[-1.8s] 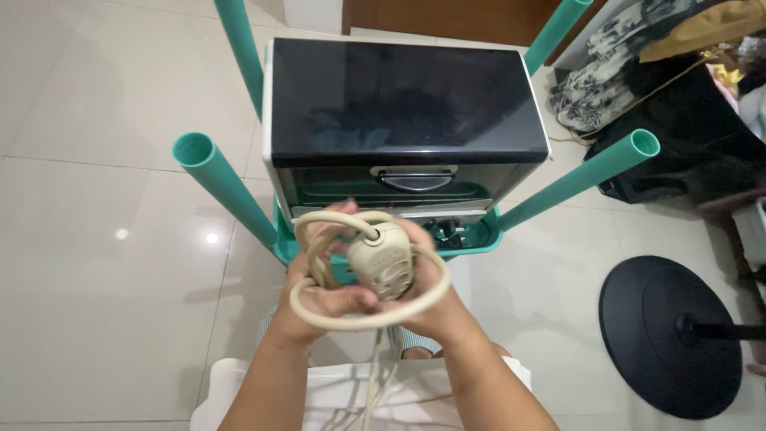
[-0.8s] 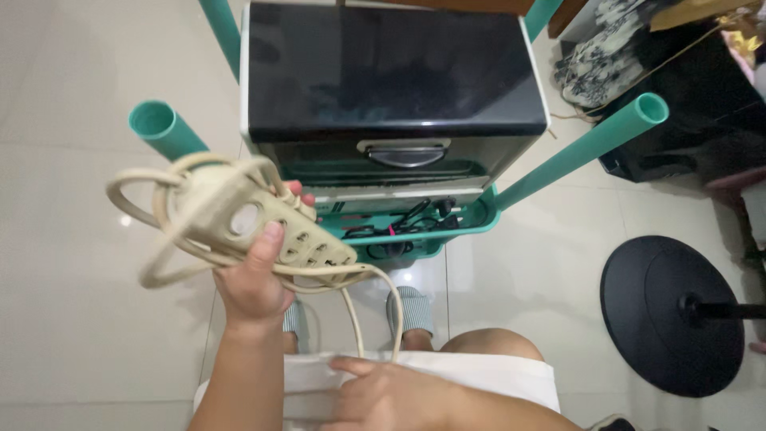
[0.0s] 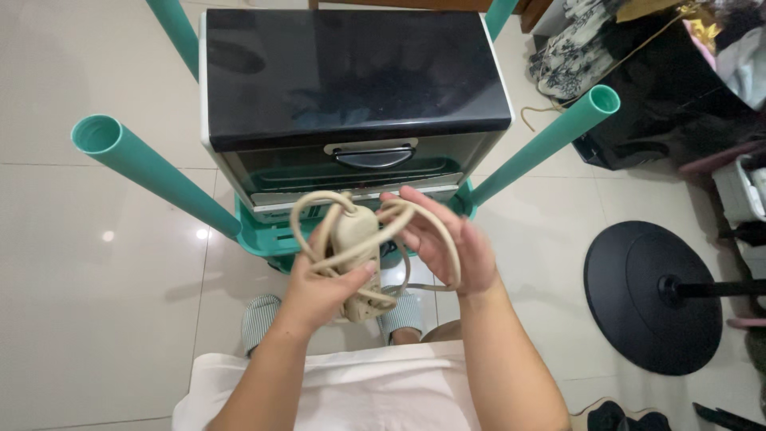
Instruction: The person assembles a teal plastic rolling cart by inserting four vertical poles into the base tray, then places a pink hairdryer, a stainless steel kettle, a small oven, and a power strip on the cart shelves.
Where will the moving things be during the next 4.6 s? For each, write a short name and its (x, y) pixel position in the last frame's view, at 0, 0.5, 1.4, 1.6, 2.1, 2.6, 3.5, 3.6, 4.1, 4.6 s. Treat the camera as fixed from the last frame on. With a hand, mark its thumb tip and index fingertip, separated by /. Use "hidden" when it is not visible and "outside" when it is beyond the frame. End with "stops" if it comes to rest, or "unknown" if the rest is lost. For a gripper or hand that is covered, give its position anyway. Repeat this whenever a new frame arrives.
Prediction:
beige power strip with cord: (357, 257) (361, 279) (371, 273) (318, 237) (356, 222) (351, 211) (350, 221) (349, 217) (330, 226) (334, 223)
left hand: (374, 270)/(351, 218) (368, 299)/(363, 242) (378, 281)/(364, 220) (341, 277)/(294, 194) (365, 251)/(395, 183) (362, 211)/(395, 187) (345, 227)/(352, 199) (348, 247)/(354, 196) (267, 255)/(260, 195) (272, 249)/(272, 209)
right hand: (442, 234)/(405, 191) (419, 274)/(391, 208) (423, 230)/(398, 180) (456, 204)/(442, 167) (414, 256)/(431, 178) (412, 230)/(420, 193) (413, 227)/(410, 191) (404, 214)/(400, 192) (409, 210)/(404, 195) (419, 195)/(408, 180)

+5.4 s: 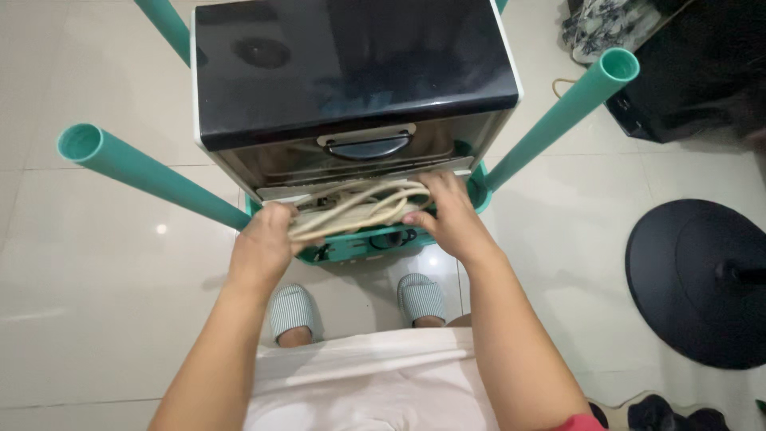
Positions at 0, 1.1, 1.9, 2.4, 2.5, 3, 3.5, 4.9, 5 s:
beige power strip with cord: (349, 215) (347, 212) (349, 212) (342, 215) (342, 217) (349, 220) (356, 219) (340, 232) (340, 232)
teal plastic rolling cart: (366, 230) (366, 230) (366, 230) (366, 230) (366, 230) (366, 230) (366, 230) (357, 238) (346, 237)
left hand: (312, 238)/(291, 211) (278, 234)/(273, 216) (289, 241)/(278, 217) (350, 249)/(331, 218) (356, 246)/(331, 214) (333, 240)/(318, 196) (344, 242)/(327, 199) (208, 192)/(175, 183) (201, 206)/(116, 195)
right hand: (404, 218)/(415, 175) (425, 206)/(426, 180) (419, 222)/(432, 171) (394, 221)/(397, 179) (394, 222)/(397, 182) (394, 223)/(397, 186) (402, 211)/(402, 184) (518, 172)/(545, 142) (530, 179)/(588, 154)

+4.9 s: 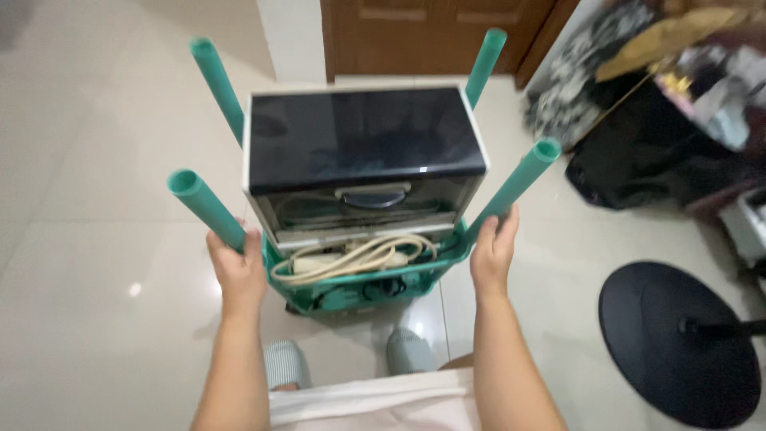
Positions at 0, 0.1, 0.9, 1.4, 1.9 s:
left hand: (251, 230)/(224, 224) (250, 238)/(188, 227) (348, 264)/(305, 210) stops
right hand: (491, 216)/(509, 196) (500, 220)/(538, 202) (382, 263)/(420, 213) (388, 265)/(428, 215) (386, 265)/(426, 212)

